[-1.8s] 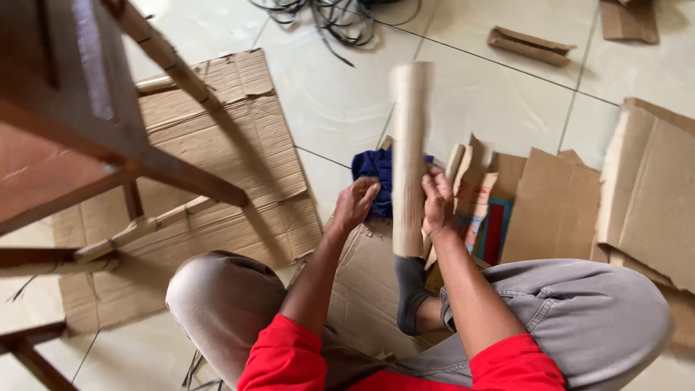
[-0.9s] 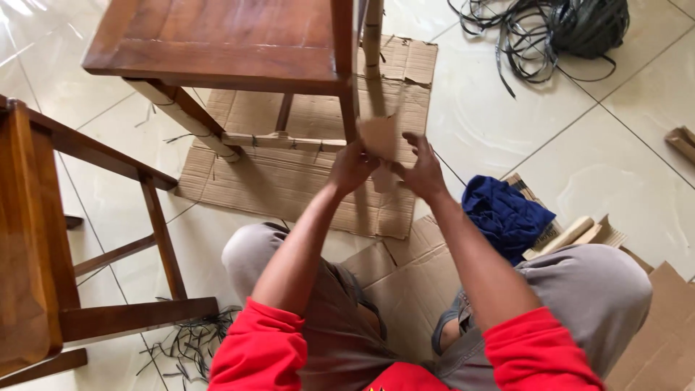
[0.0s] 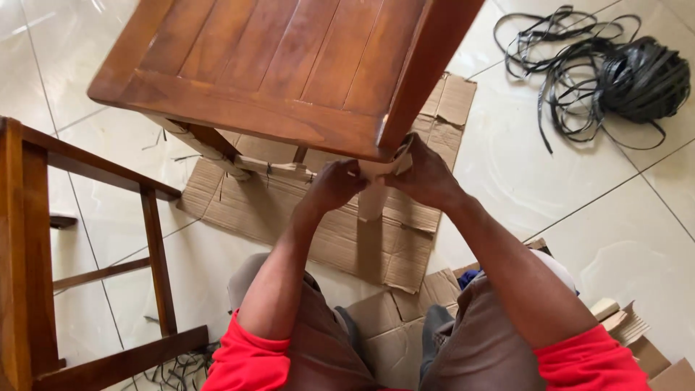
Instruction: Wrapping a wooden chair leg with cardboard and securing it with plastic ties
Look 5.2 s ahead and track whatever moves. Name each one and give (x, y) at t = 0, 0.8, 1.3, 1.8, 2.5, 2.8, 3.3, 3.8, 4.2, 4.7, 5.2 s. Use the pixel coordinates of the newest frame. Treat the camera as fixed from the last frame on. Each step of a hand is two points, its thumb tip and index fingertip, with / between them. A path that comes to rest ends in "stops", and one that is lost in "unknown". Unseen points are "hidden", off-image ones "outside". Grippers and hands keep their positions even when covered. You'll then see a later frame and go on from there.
rolled cardboard sleeve: (376, 180) (380, 173) (381, 172) (377, 181) (379, 184) (379, 184) (379, 186) (375, 191) (366, 204) stops
black plastic tie: hidden hidden hidden hidden hidden (275, 277) (267, 283) (260, 265) (305, 259) (367, 227) (420, 151)
left hand: (364, 184)/(357, 182) (403, 172)/(385, 156) (392, 185)/(383, 172) (380, 192)/(374, 168) (279, 262)/(271, 253) (290, 292)/(289, 287) (273, 286)/(273, 280) (262, 265)/(260, 263) (307, 253)/(309, 249) (376, 237)/(373, 231) (375, 211)/(346, 177)
right hand: (381, 184)/(399, 148) (364, 176)/(392, 155) (368, 178)/(393, 171) (366, 188)/(396, 162) (352, 260)/(360, 236) (338, 266)/(349, 248) (345, 261)/(349, 242) (334, 259)/(335, 244) (306, 250)/(304, 244) (368, 222)/(372, 219) (429, 158)/(427, 149)

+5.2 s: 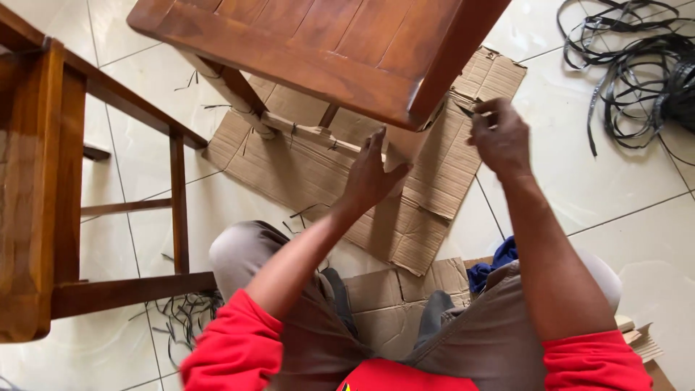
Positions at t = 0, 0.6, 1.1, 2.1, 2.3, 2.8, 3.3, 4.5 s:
black plastic tie: (467, 111) (433, 143) (424, 149) (388, 150) (389, 153) (392, 154) (394, 151) (404, 163)
left hand: (410, 167)/(385, 130) (403, 157)/(403, 145) (389, 152)/(387, 123) (383, 152)/(387, 156) (390, 156)/(391, 158) (403, 167)/(400, 167) (407, 168)/(405, 171) (406, 171)/(403, 173)
right hand: (475, 119)/(474, 110) (405, 156)/(421, 130) (394, 155)/(409, 127) (390, 144)/(408, 120) (394, 150)/(402, 127) (391, 144)/(406, 129) (387, 151)/(411, 139) (414, 199)/(409, 193)

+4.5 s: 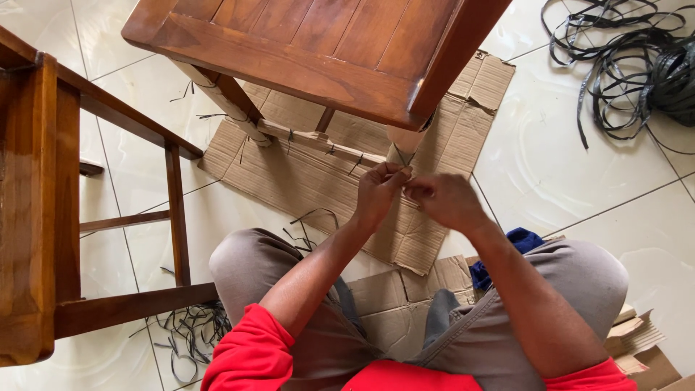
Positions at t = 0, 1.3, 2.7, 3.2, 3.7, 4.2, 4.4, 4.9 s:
black plastic tie: (404, 164) (413, 158) (400, 150) (395, 150) (402, 163) (405, 158) (405, 160) (402, 164)
left hand: (407, 171)/(404, 173) (406, 175)/(413, 163) (388, 151)/(390, 124) (387, 148)/(384, 145) (400, 156)/(399, 159) (401, 155)/(401, 158) (399, 155)/(399, 159) (407, 162)/(401, 168)
right hand: (416, 199)/(411, 193) (419, 148)/(420, 137) (393, 151)/(421, 105) (395, 152)/(410, 122) (404, 159)/(419, 129) (413, 167)/(415, 160) (411, 170)/(409, 163) (413, 180)/(407, 175)

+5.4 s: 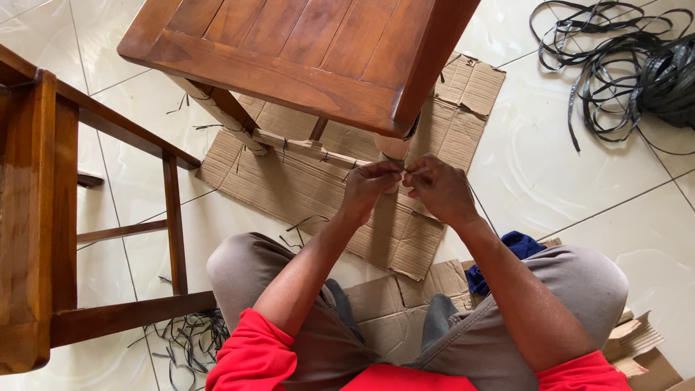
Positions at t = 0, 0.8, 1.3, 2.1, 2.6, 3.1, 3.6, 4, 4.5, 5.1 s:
left hand: (398, 179)/(398, 169) (392, 165)/(393, 173) (397, 162)/(396, 164) (399, 173)/(396, 163) (390, 172)/(393, 172) (385, 170)/(390, 169) (388, 164)/(400, 166) (383, 169)/(396, 169) (382, 177)/(391, 174) (395, 177)/(401, 178)
right hand: (411, 180)/(407, 173) (402, 170)/(398, 168) (404, 169)/(403, 167) (407, 167)/(399, 165) (423, 162)/(420, 158) (422, 153)/(420, 150) (419, 155)/(416, 149) (421, 156)/(416, 152) (422, 163)/(415, 156) (406, 168)/(398, 157)

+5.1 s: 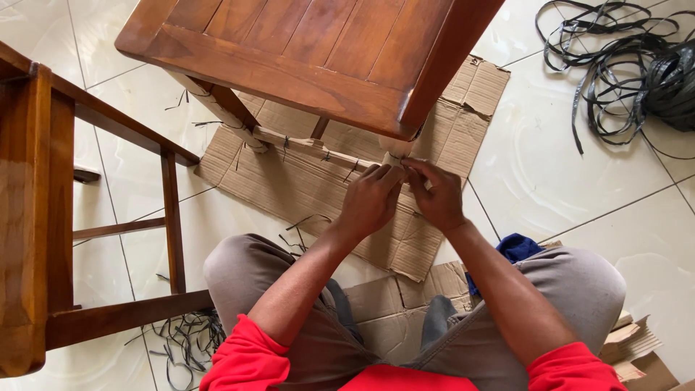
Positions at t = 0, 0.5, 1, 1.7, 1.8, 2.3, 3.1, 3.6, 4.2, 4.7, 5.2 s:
black plastic tie: (400, 160) (400, 160) (404, 161) (413, 158) (411, 158) (415, 157) (410, 157) (409, 159) stops
left hand: (398, 181)/(404, 182) (391, 163)/(400, 161) (395, 164)/(405, 161) (398, 164)/(399, 162) (398, 165)/(400, 162) (398, 166)/(400, 164) (397, 168)/(398, 164) (396, 167)/(398, 165) (389, 167)/(391, 162) (398, 164)/(395, 162) (394, 162)/(394, 161)
right hand: (409, 172)/(400, 161) (405, 165)/(401, 162) (407, 170)/(403, 165) (409, 166)/(416, 166) (407, 167)/(412, 166) (407, 170)/(408, 162) (404, 171)/(406, 166) (404, 172)/(404, 166) (419, 169)/(423, 165) (410, 173)/(416, 175) (416, 173)/(421, 176)

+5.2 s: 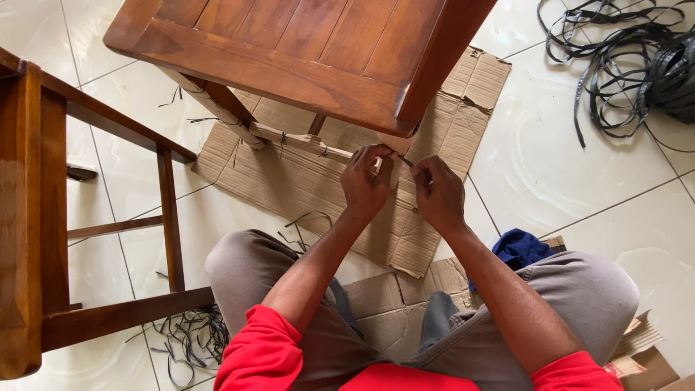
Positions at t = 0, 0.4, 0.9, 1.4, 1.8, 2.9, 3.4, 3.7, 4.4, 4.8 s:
thin black plastic tie: (324, 212) (324, 212) (324, 212) (324, 212) (284, 237) (358, 222) (404, 167) (401, 158) (378, 151) (370, 184)
left hand: (391, 157)/(391, 156) (390, 158)/(387, 154) (340, 177)/(339, 172) (326, 252)/(328, 241) (335, 257)/(332, 240) (390, 218)/(388, 208) (387, 176)/(386, 148) (378, 154)/(385, 138) (383, 151)/(388, 148) (368, 175)/(367, 173)
right hand: (414, 169)/(419, 172) (400, 180)/(405, 180) (379, 202)/(382, 203) (338, 220)/(345, 223) (335, 221)/(339, 221) (395, 190)/(400, 193) (420, 157)/(417, 156) (413, 163)/(401, 152) (411, 162)/(399, 160) (415, 165)/(412, 164)

